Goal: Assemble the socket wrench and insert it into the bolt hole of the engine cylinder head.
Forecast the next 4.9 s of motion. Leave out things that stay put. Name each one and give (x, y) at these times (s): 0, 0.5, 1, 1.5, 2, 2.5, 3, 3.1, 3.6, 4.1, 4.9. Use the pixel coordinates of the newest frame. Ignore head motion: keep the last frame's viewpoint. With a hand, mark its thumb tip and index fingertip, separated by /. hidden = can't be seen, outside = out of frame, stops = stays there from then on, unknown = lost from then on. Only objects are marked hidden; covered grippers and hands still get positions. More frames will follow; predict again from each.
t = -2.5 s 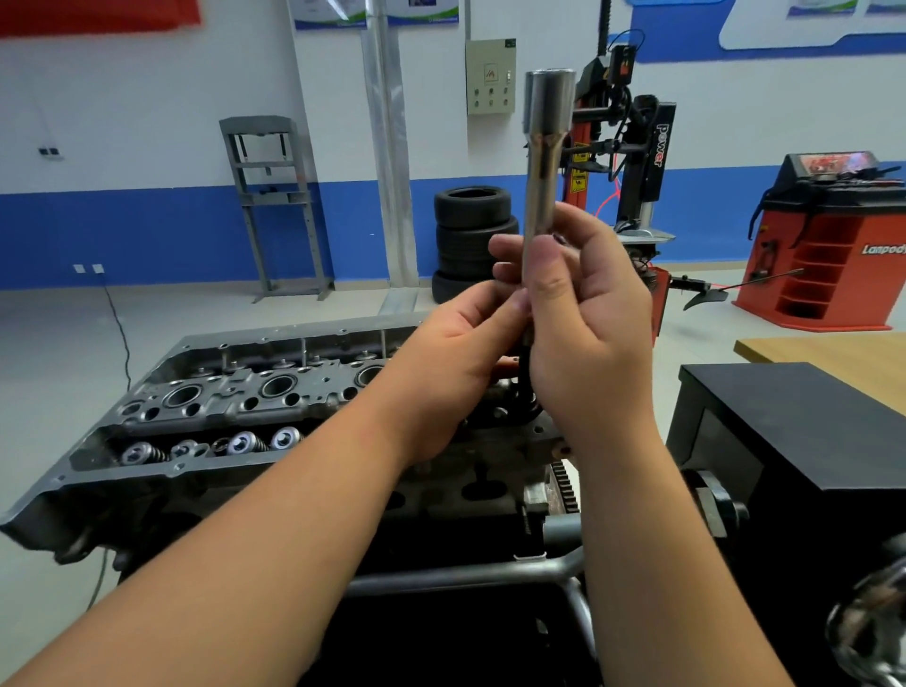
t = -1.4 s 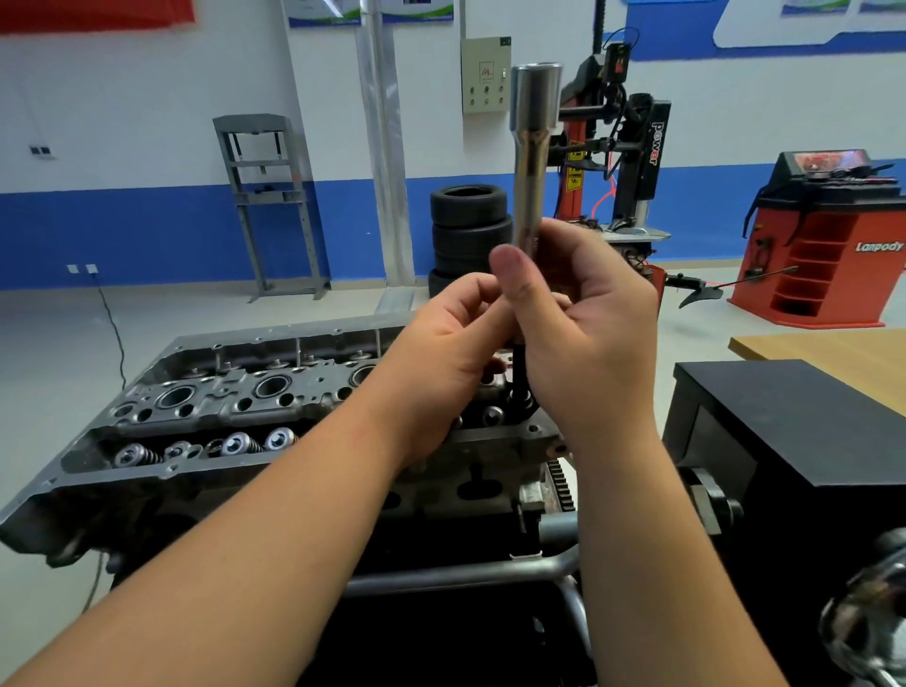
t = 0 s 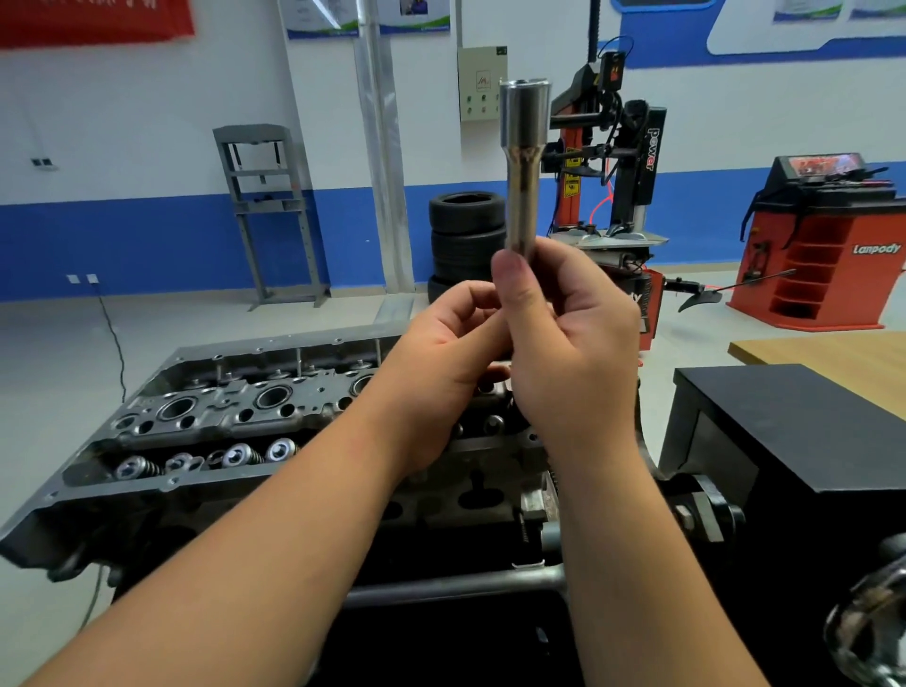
left hand: (530, 303)/(537, 306) (520, 289)/(535, 305) (519, 295)/(542, 300) (509, 293)/(542, 303) (509, 288)/(548, 294) (509, 295)/(546, 300) (508, 295)/(545, 306) (521, 300)/(540, 304) (527, 299)/(532, 303) (519, 290)/(533, 307) (520, 294)/(536, 308)
right hand: (508, 252)/(494, 250) (520, 248)/(501, 246) (521, 251)/(500, 239) (532, 246)/(512, 231) (527, 247)/(503, 231) (544, 242)/(520, 216) (538, 241)/(523, 217) (503, 246)/(501, 230) (500, 249)/(490, 245) (518, 246)/(497, 254) (516, 248)/(495, 250)

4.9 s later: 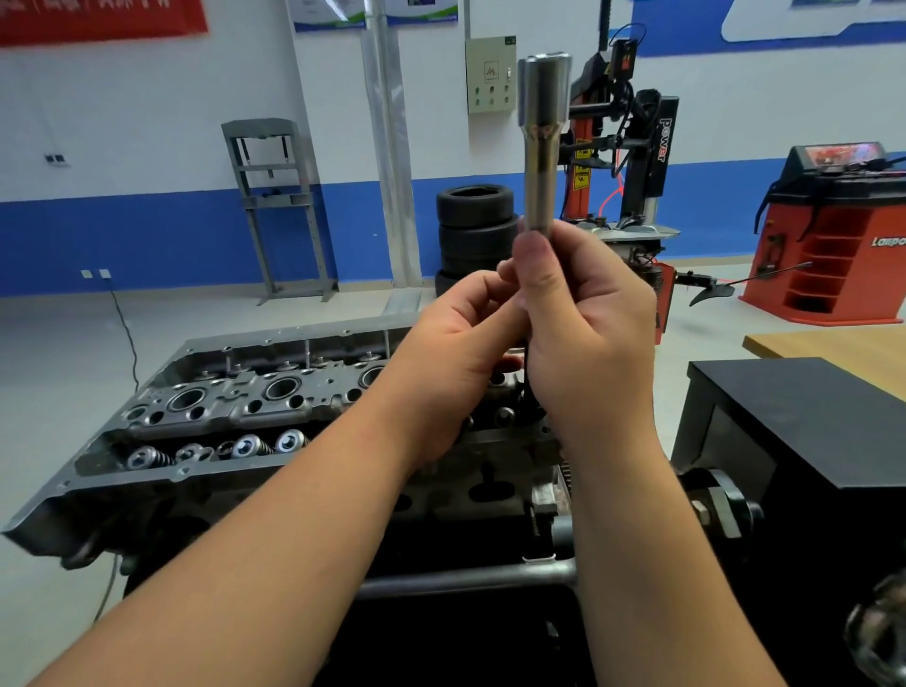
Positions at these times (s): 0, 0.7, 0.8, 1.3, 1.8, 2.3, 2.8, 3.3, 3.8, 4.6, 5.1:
left hand: (532, 282)/(548, 297) (527, 277)/(560, 290) (534, 279)/(555, 292) (536, 287)/(550, 298) (536, 280)/(547, 294) (531, 280)/(547, 301) (522, 280)/(550, 294) (528, 287)/(560, 303) (529, 284)/(556, 298) (526, 276)/(564, 283) (532, 281)/(562, 298)
right hand: (529, 234)/(507, 237) (530, 232)/(518, 213) (518, 236)/(504, 231) (536, 233)/(512, 235) (528, 237)/(519, 229) (544, 236)/(517, 234) (552, 235)/(521, 229) (555, 230)/(536, 211) (546, 232)/(539, 211) (541, 233)/(515, 230) (538, 230)/(509, 229)

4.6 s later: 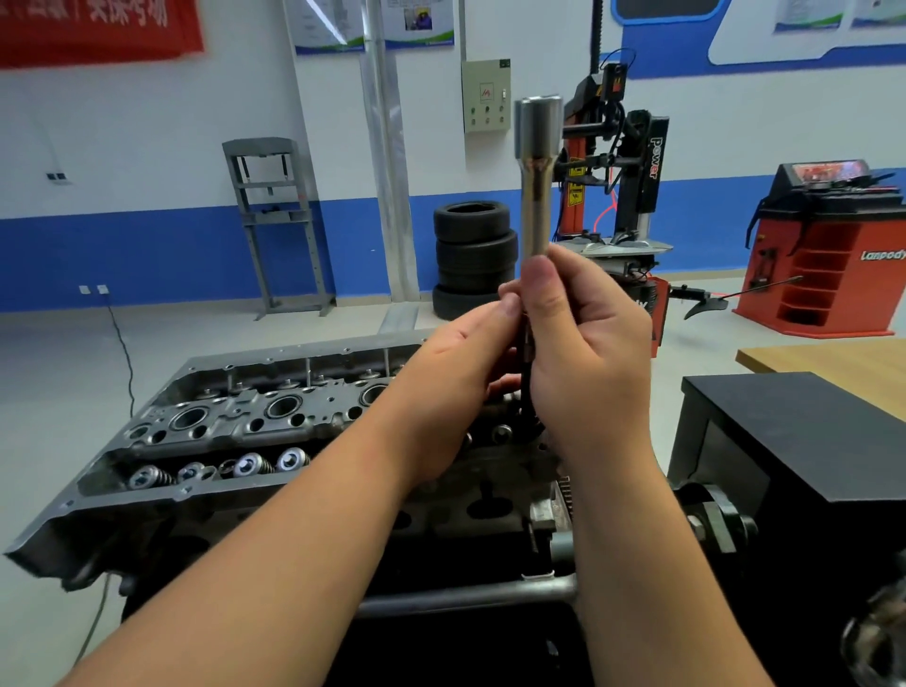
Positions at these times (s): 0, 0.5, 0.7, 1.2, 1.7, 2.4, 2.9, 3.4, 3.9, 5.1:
left hand: (521, 299)/(559, 305) (527, 303)/(557, 319) (528, 294)/(554, 311) (525, 306)/(552, 311) (537, 314)/(554, 302) (521, 302)/(544, 319) (531, 313)/(544, 322) (522, 301)/(551, 318) (516, 303)/(546, 315) (523, 308)/(553, 317)

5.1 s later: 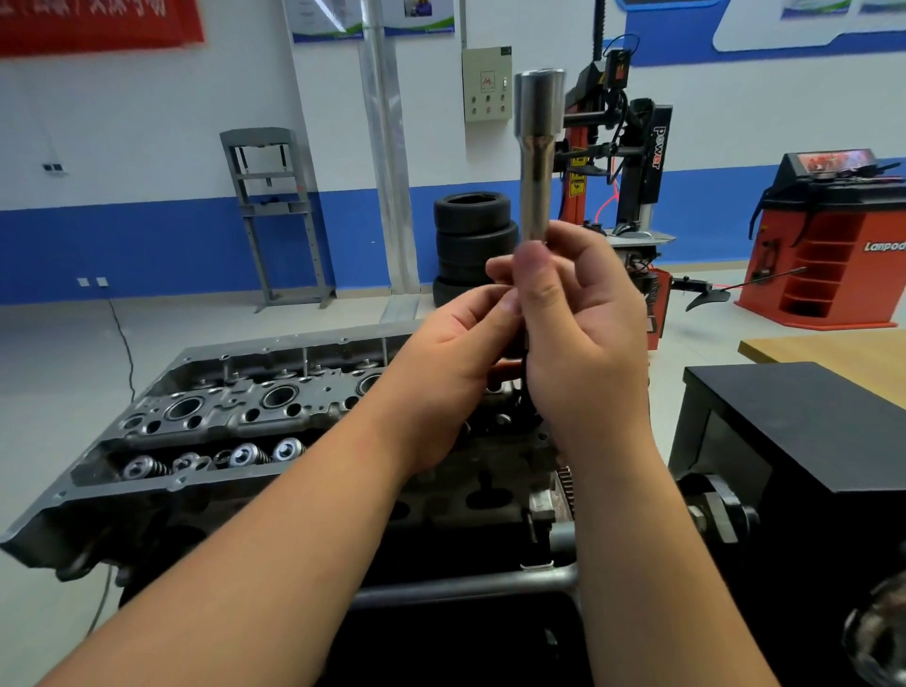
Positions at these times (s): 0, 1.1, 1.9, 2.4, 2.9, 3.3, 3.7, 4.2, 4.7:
left hand: (522, 295)/(553, 304) (532, 305)/(533, 303) (526, 302)/(549, 309) (533, 292)/(556, 301) (534, 294)/(550, 301) (522, 291)/(555, 300) stops
right hand: (529, 241)/(519, 230) (506, 245)/(498, 241) (542, 236)/(530, 226) (525, 239)/(512, 224) (517, 243)/(503, 228) (543, 240)/(538, 220) (552, 240)/(542, 212) (550, 242)/(535, 214) (552, 239)/(545, 223)

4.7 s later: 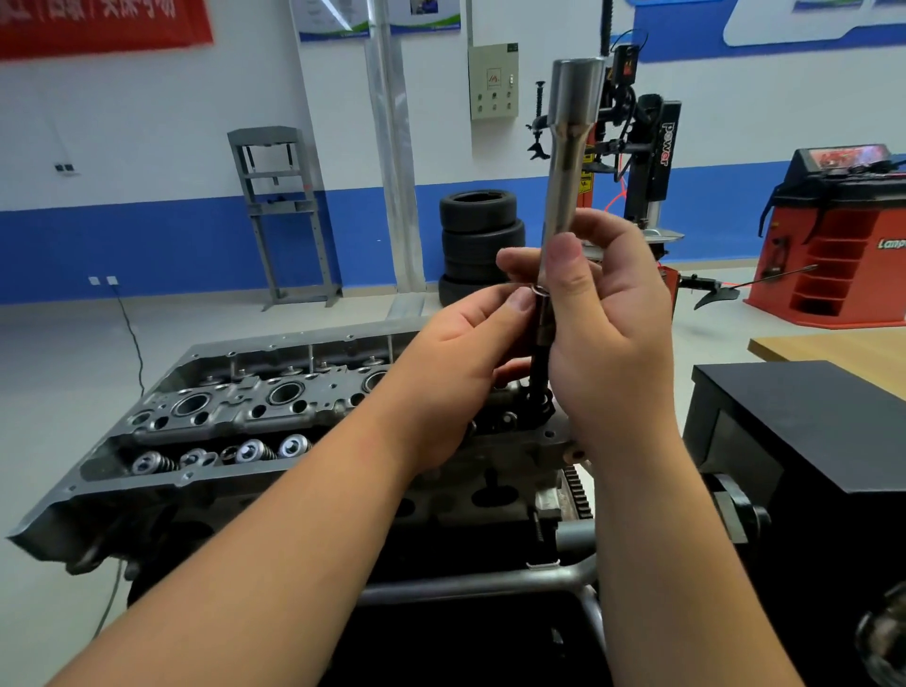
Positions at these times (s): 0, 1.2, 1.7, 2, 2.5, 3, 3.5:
silver socket wrench extension with black bit: (555, 232) (509, 215) (383, 289) (360, 304) (347, 309) (366, 313) (366, 314)
left hand: (523, 294)/(564, 302) (543, 263)/(538, 265) (431, 303)/(419, 309) (406, 298)/(401, 311) (397, 300)/(393, 314) (409, 309)/(400, 329) (406, 313)/(398, 323)
right hand: (559, 233)/(552, 217) (604, 239)/(563, 248) (521, 402)/(510, 378) (537, 381)/(518, 375) (592, 264)/(572, 278) (536, 395)/(524, 383) (592, 262)/(585, 265)

